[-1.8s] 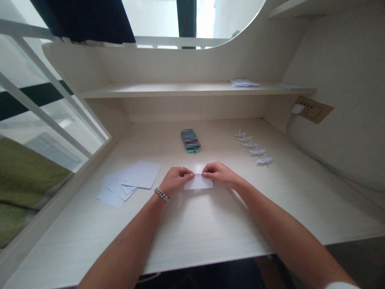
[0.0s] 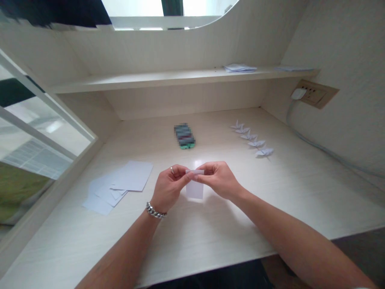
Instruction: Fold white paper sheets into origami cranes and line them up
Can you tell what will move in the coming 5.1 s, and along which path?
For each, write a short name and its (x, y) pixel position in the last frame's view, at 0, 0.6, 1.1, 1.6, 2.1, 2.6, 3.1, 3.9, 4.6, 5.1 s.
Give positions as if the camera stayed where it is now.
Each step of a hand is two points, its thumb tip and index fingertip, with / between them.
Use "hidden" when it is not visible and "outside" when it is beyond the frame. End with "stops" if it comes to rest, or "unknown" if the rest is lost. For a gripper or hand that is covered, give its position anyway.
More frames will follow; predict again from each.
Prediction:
folded white paper sheet: (195, 185) (196, 189) (197, 189) (198, 190) (198, 190) (195, 190) (193, 188) (193, 187) (191, 180) (192, 177)
left hand: (195, 174)/(191, 175) (194, 172)/(191, 175) (195, 173)/(192, 175) (194, 172)/(193, 175) (193, 172)/(193, 176) (190, 167)/(189, 177) (195, 172)/(188, 182) (184, 162)/(184, 175) (187, 166)/(182, 175) (186, 163)/(185, 170)

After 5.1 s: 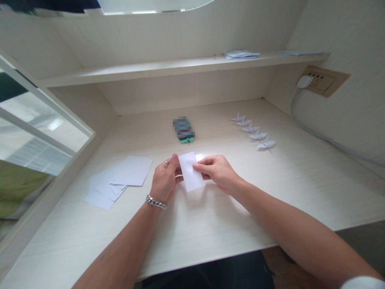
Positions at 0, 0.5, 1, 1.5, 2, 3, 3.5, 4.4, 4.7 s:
folded white paper sheet: (191, 171) (192, 165) (197, 176) (198, 179) (197, 179) (195, 179) (197, 173) (192, 180) (196, 175)
left hand: (185, 156)/(184, 164) (189, 163)/(187, 168) (193, 165)/(186, 175) (195, 166)/(187, 176) (195, 167)/(187, 175) (189, 161)/(186, 175) (203, 173)/(195, 179) (181, 157)/(179, 174) (194, 164)/(187, 173)
right hand: (190, 166)/(193, 169) (195, 168)/(191, 166) (194, 163)/(195, 166) (193, 162)/(196, 169) (193, 163)/(197, 170) (192, 162)/(195, 169) (197, 157)/(197, 164) (191, 162)/(193, 169) (195, 158)/(196, 164)

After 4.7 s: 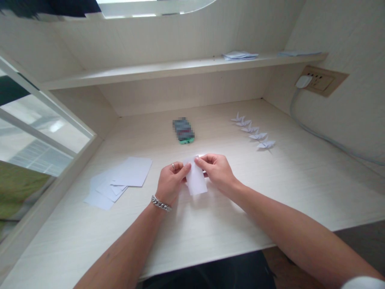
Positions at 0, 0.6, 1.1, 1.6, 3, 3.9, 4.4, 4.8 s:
folded white paper sheet: (196, 176) (196, 173) (192, 166) (193, 167) (191, 170) (201, 168) (197, 168) (197, 173)
left hand: (193, 164)/(187, 174) (200, 171)/(193, 179) (196, 168)/(189, 178) (197, 174)/(192, 176) (184, 164)/(181, 166) (190, 166)/(189, 172) (190, 166)/(188, 162) (191, 167)/(188, 170)
right hand: (194, 159)/(195, 165) (197, 156)/(197, 161) (194, 161)/(195, 168) (195, 163)/(199, 161) (207, 159)/(207, 162) (206, 158)/(208, 162) (198, 171)/(197, 156) (195, 165)/(195, 171)

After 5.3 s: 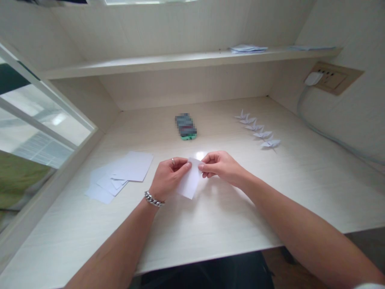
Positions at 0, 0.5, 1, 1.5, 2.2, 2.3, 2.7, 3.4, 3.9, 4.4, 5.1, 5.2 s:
left hand: (193, 164)/(193, 166) (196, 169)/(195, 171) (194, 169)/(193, 166) (190, 167)/(191, 169) (194, 170)/(194, 170) (193, 171)/(194, 168) (194, 171)/(195, 170) (191, 172)/(197, 168) (192, 172)/(195, 170) (188, 170)/(193, 166) (194, 168)/(192, 167) (193, 167)/(190, 166)
right hand: (197, 168)/(201, 169) (198, 171)/(200, 170) (198, 169)/(195, 166) (199, 168)/(194, 164) (195, 168)/(193, 171) (195, 168)/(193, 171) (196, 170)/(194, 171) (198, 172)/(195, 169) stops

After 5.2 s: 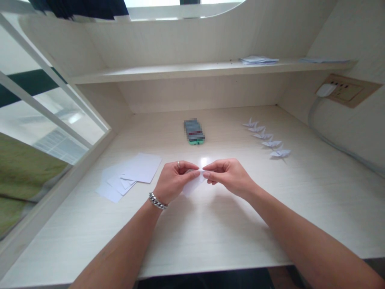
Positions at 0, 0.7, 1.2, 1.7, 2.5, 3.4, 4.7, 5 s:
left hand: (201, 172)/(198, 171) (202, 174)/(200, 173) (203, 175)/(200, 174) (204, 179)/(201, 176) (202, 176)/(200, 178) stops

